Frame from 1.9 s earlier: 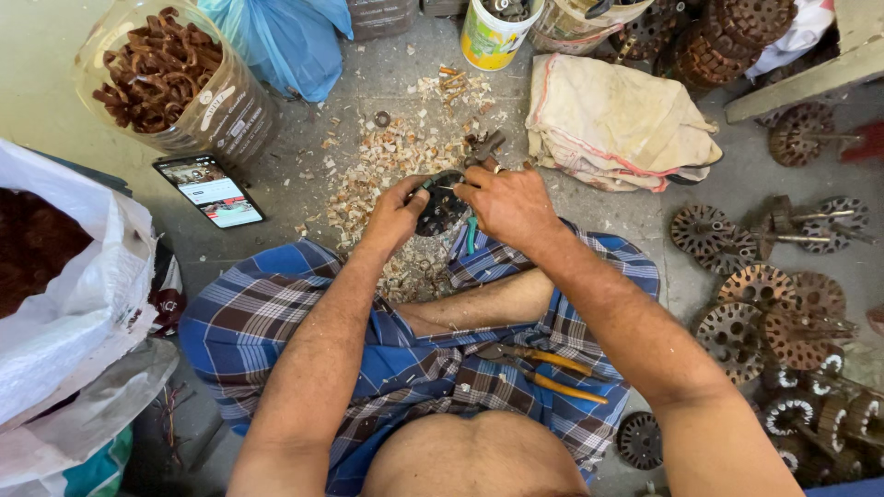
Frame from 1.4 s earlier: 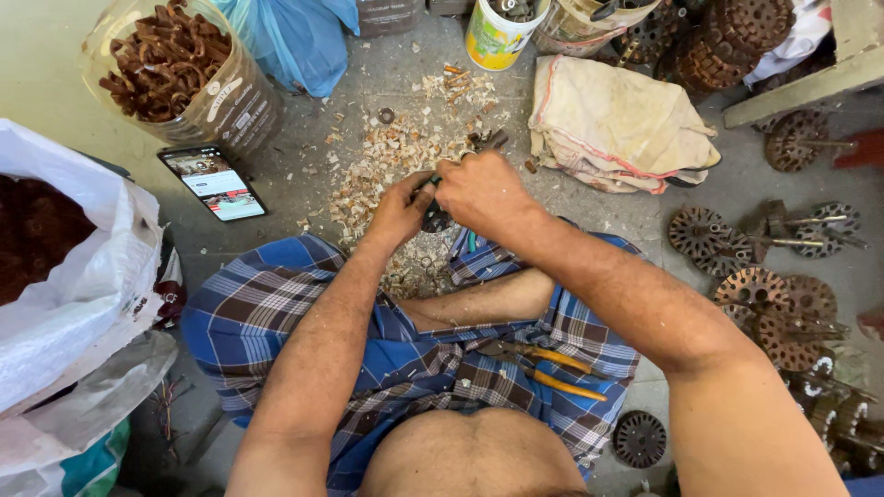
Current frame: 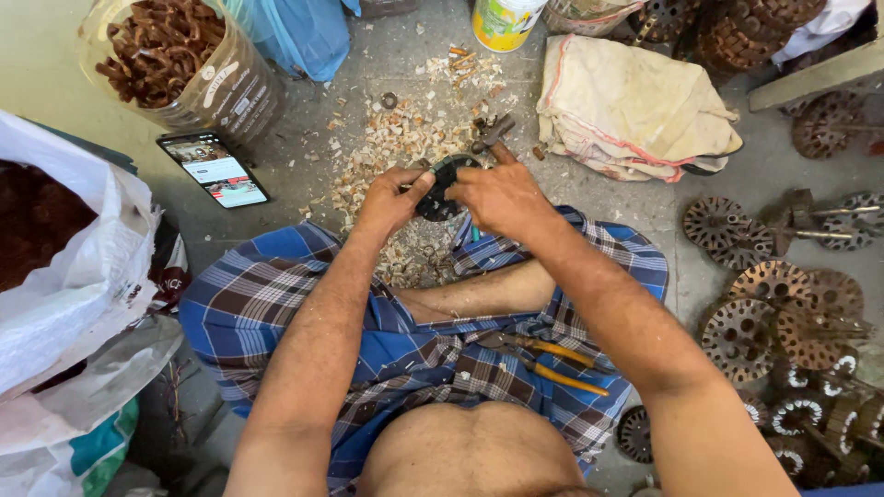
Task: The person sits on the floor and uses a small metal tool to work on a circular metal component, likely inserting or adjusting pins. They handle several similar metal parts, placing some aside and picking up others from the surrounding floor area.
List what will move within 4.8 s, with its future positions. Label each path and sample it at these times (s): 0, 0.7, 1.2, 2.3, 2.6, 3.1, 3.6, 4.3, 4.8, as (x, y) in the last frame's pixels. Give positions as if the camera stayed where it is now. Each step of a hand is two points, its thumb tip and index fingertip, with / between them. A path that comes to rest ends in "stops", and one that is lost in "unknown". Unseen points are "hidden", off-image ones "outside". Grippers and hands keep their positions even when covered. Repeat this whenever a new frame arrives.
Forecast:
small green-handled screwdriver: (450, 191) (446, 185) (443, 187) (452, 198) (462, 195) (474, 190) (459, 203) (445, 197) (448, 195)
left hand: (429, 178)/(427, 174) (425, 178)/(425, 173) (424, 180)/(425, 178) (428, 185)/(430, 180) (428, 183)/(428, 177) (436, 204)/(431, 175) (437, 191)/(434, 179) stops
right hand: (472, 203)/(451, 198) (469, 201)/(457, 198) (462, 208)/(458, 204) (469, 205)/(447, 198) (475, 208)/(462, 198) (479, 202)/(474, 189) (455, 203)/(454, 186) (449, 212)/(450, 186) (449, 212)/(450, 189)

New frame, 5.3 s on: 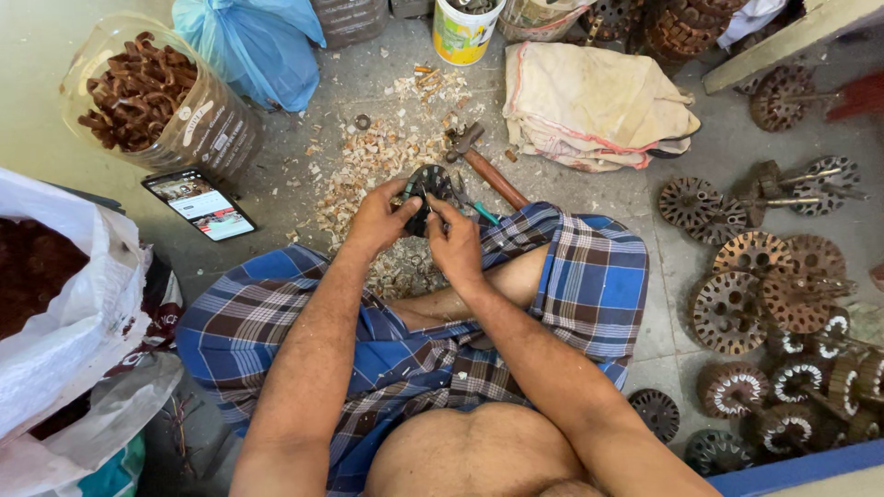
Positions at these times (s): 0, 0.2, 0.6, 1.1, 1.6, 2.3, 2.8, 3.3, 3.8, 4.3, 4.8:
small green-handled screwdriver: (430, 204) (426, 201) (434, 205) (438, 207) (435, 198) (433, 205) (429, 202) (414, 195) (440, 198) (438, 208) (420, 199)
left hand: (419, 203)/(414, 185) (418, 201)/(417, 187) (416, 201)/(414, 186) (407, 203)/(407, 180) (408, 212)/(404, 189) (408, 190)/(410, 178) (409, 190)/(409, 176) (407, 189)/(407, 175) (406, 188)/(409, 179) (407, 183)/(411, 187) (406, 180)/(413, 180)
right hand: (433, 216)/(431, 195) (427, 213)/(426, 191) (431, 211)/(429, 191) (434, 209)/(433, 193) (437, 207)/(432, 199) (430, 211)/(425, 196) (427, 199)/(421, 184) (415, 205)/(417, 181) (444, 205)/(443, 193) (437, 215)/(434, 201) (421, 192)/(427, 182)

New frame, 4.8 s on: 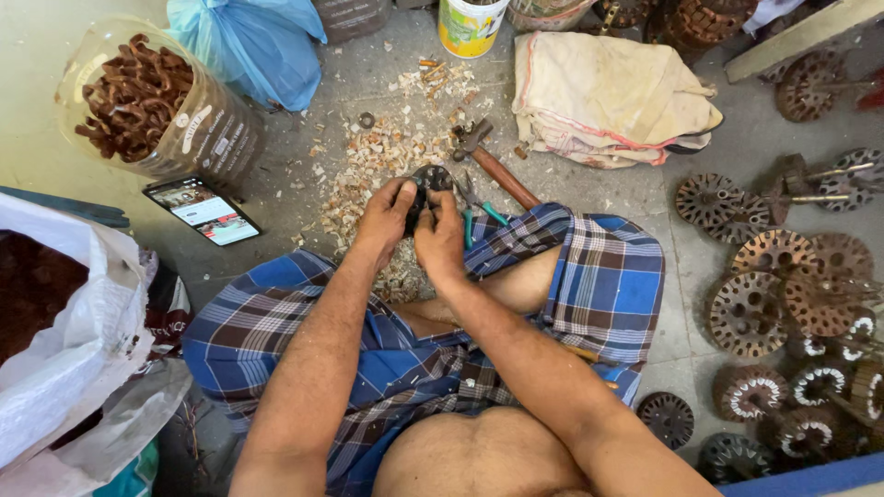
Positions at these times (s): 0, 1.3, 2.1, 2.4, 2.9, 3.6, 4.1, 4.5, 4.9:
small green-handled screwdriver: (427, 203) (458, 194) (421, 181) (432, 178) (448, 174) (436, 202) (447, 195) (440, 207) (449, 192)
left hand: (412, 183)/(420, 183) (414, 191)/(417, 187) (412, 187)/(414, 190) (413, 189)/(415, 188) (414, 187)/(420, 179) (420, 196)/(418, 174) stops
right hand: (427, 196)/(433, 186) (459, 201)/(453, 185) (438, 193)/(451, 196) (440, 174)/(447, 175) (463, 188)/(451, 173) (430, 201)/(428, 188) (444, 210)/(448, 182) (435, 212)/(433, 189) (458, 203)/(445, 190)

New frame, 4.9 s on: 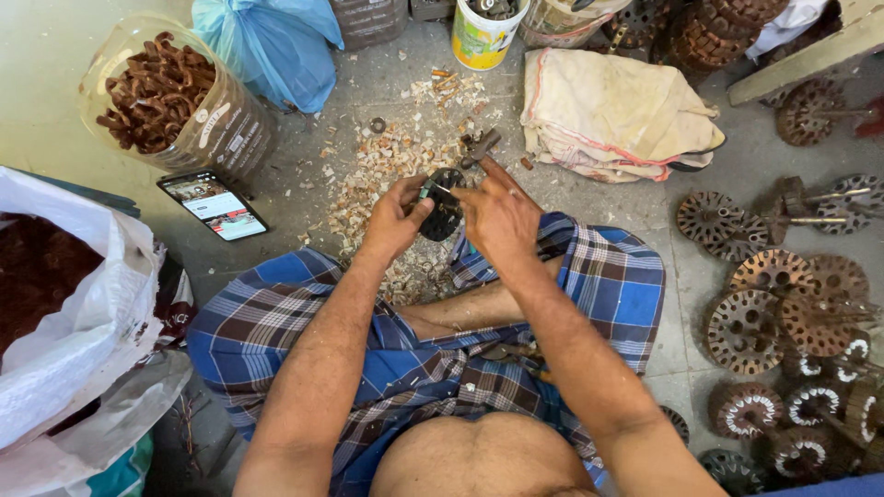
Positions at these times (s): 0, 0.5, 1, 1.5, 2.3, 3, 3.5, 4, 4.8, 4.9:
small green-handled screwdriver: (457, 196) (462, 184) (475, 186) (459, 206) (447, 206) (458, 213) (465, 195) (466, 198) (452, 214) (451, 212)
left hand: (430, 203)/(425, 177) (431, 205)/(432, 182) (428, 213)/(419, 160) (426, 197)/(427, 184) (433, 195)/(433, 183) (437, 195)/(432, 181) (436, 199)/(432, 180) (434, 200)/(434, 176) (434, 197)/(434, 183) (432, 197)/(433, 185)
right hand: (466, 208)/(453, 194) (471, 193)/(458, 180) (483, 194)/(476, 179) (461, 215)/(462, 212) (449, 211)/(445, 193) (455, 218)/(456, 194) (470, 197)/(454, 187) (472, 205)/(463, 190) (450, 221)/(448, 200) (448, 215)/(445, 196)

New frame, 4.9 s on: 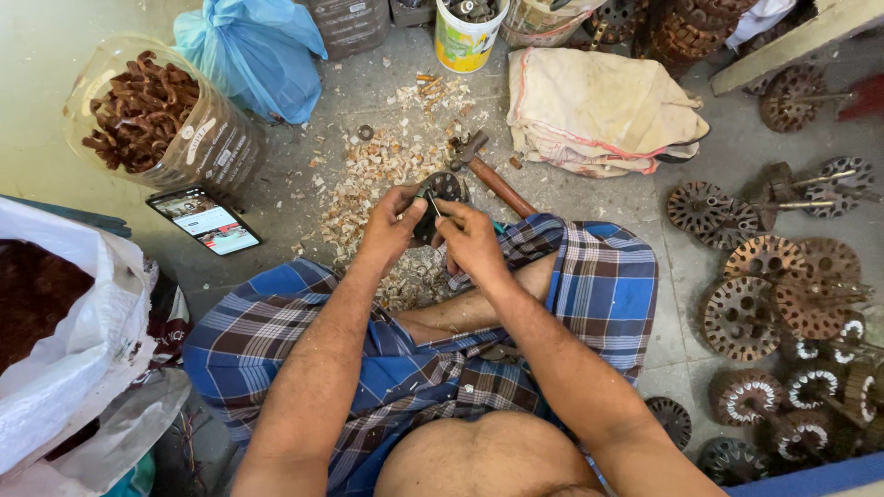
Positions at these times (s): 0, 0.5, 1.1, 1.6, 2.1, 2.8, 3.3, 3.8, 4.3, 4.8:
small green-handled screwdriver: (441, 217) (435, 214) (443, 215) (445, 213) (444, 199) (436, 201) (431, 189) (450, 197) (431, 203) (436, 215)
left hand: (421, 203)/(422, 191) (423, 206)/(417, 182) (415, 205)/(414, 185) (418, 196)/(415, 193) (418, 195)/(417, 189) (416, 199)/(411, 177) (414, 200)/(412, 179) stops
right hand: (438, 220)/(434, 202) (434, 222)/(431, 203) (441, 222)/(435, 208) (447, 220)/(443, 209) (452, 208)/(443, 201) (447, 201)/(438, 198) (449, 203)/(450, 204) (450, 206)/(447, 190) (429, 205)/(422, 194) (432, 204)/(433, 188)

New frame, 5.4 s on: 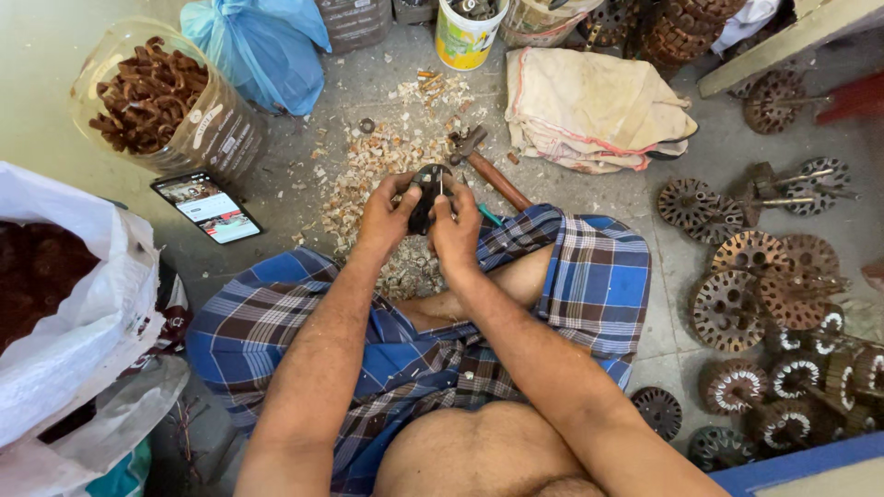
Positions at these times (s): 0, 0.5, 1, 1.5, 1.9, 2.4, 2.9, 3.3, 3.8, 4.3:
small green-handled screwdriver: (442, 195) (445, 198) (451, 205) (434, 198) (422, 196) (444, 198) (439, 179) (442, 183) (451, 173) (451, 166)
right hand: (440, 202)/(446, 182) (442, 201)/(444, 181) (435, 208)/(440, 182) (434, 201)/(431, 181) (423, 207)/(428, 180) (444, 207)/(440, 188) (458, 187)/(438, 179) (459, 194)/(439, 182) (452, 186)/(438, 173) (467, 182)/(448, 169)

